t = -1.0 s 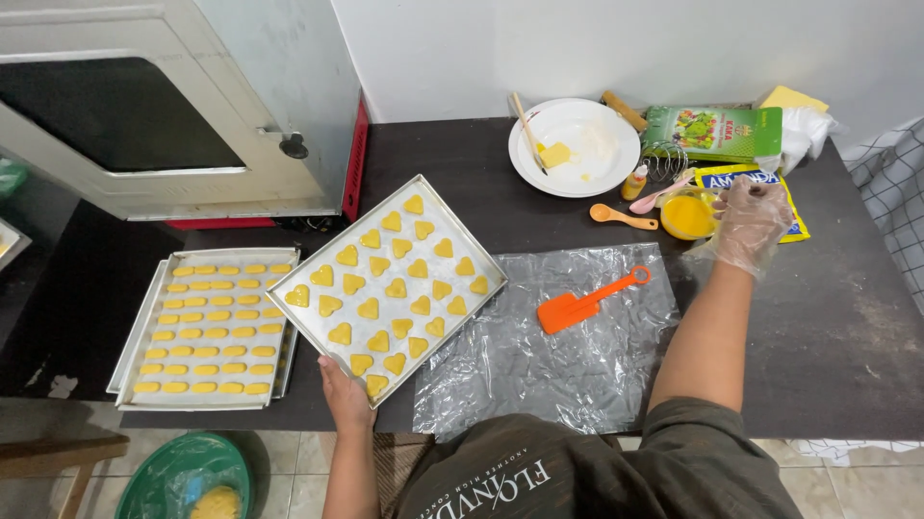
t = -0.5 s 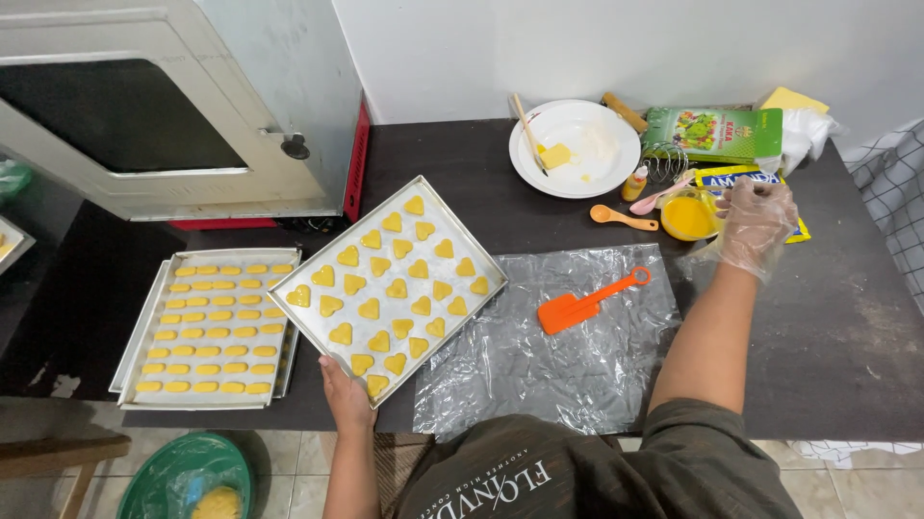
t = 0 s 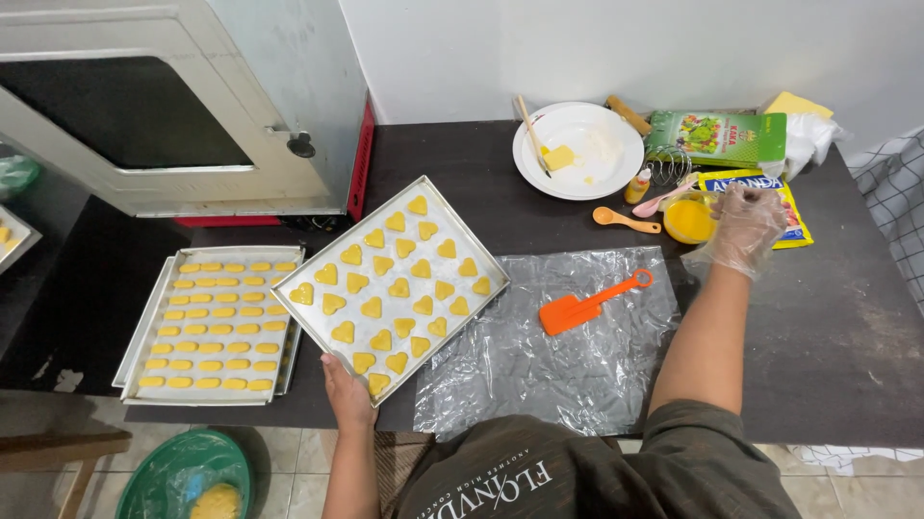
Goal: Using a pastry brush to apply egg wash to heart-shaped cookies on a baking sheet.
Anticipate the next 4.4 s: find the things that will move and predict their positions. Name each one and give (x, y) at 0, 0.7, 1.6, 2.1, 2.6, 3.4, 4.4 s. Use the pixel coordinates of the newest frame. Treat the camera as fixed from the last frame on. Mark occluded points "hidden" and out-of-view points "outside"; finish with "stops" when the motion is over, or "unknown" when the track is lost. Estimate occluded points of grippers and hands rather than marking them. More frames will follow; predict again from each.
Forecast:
small thin pastry brush: (716, 200) (720, 200) hidden hidden hidden (354, 283) (356, 279)

